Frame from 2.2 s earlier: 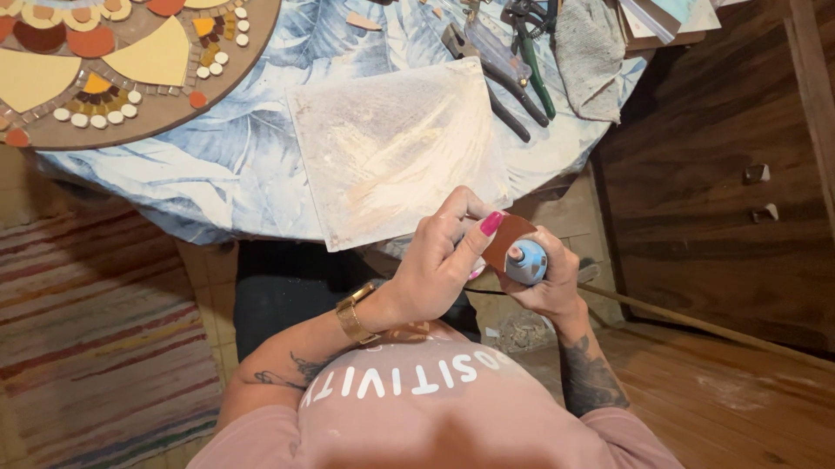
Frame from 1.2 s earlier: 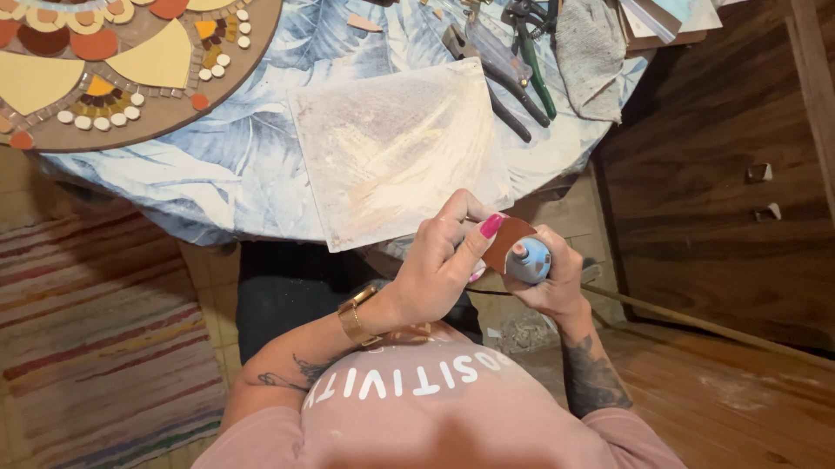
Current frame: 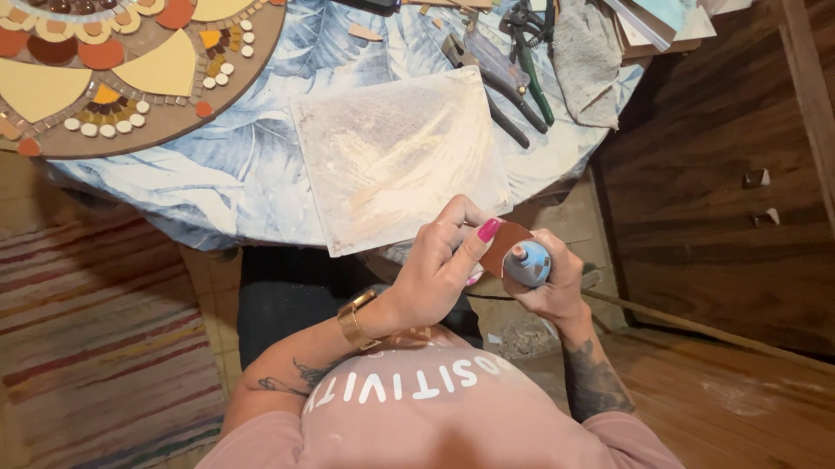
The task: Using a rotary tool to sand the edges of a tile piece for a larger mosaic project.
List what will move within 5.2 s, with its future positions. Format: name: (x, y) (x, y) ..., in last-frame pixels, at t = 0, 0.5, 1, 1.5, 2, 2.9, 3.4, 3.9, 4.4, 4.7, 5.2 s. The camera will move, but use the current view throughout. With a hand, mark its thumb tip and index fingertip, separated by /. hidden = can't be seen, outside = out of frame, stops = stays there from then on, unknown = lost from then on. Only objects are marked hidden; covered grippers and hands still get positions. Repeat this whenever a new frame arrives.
left hand: (489, 224)/(495, 239) (486, 224)/(492, 239) (486, 223)/(492, 238) (491, 231)/(492, 267) (485, 225)/(490, 237) (483, 224)/(491, 235) (484, 225)/(489, 237) (490, 232)/(494, 262) (485, 224)/(491, 238) (486, 223)/(492, 238) (485, 227)/(486, 225)

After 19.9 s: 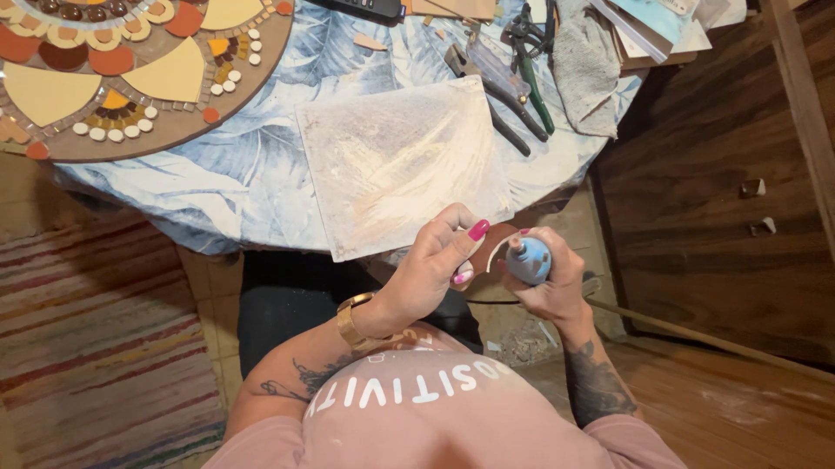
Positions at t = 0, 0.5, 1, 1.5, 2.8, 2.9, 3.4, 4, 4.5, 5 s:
right hand: (503, 264)/(523, 235) (499, 268)/(518, 240) (510, 259)/(536, 229) (505, 263)/(530, 233) (495, 278)/(508, 249) (497, 281)/(507, 252) (494, 281)/(511, 247) (496, 280)/(507, 251) (499, 268)/(520, 232) (506, 264)/(532, 229)

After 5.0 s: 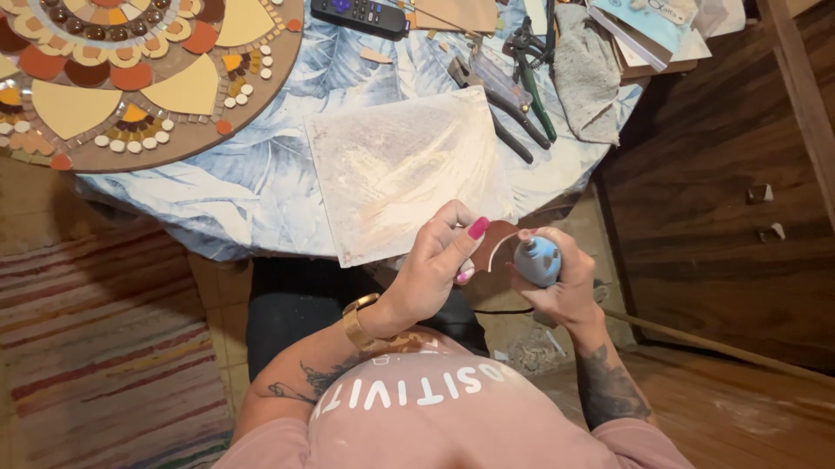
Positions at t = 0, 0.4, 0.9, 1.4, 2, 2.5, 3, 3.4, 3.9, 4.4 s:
blue rotary tool: (538, 261) (535, 263) (527, 262) (522, 263) stops
right hand: (505, 267)/(531, 233) (500, 267)/(528, 235) (492, 268)/(521, 235) (488, 273)/(517, 241) (489, 281)/(509, 249) (487, 274)/(511, 243) (486, 274)/(505, 252) (493, 280)/(504, 251) (489, 275)/(512, 238) (489, 277)/(506, 246)

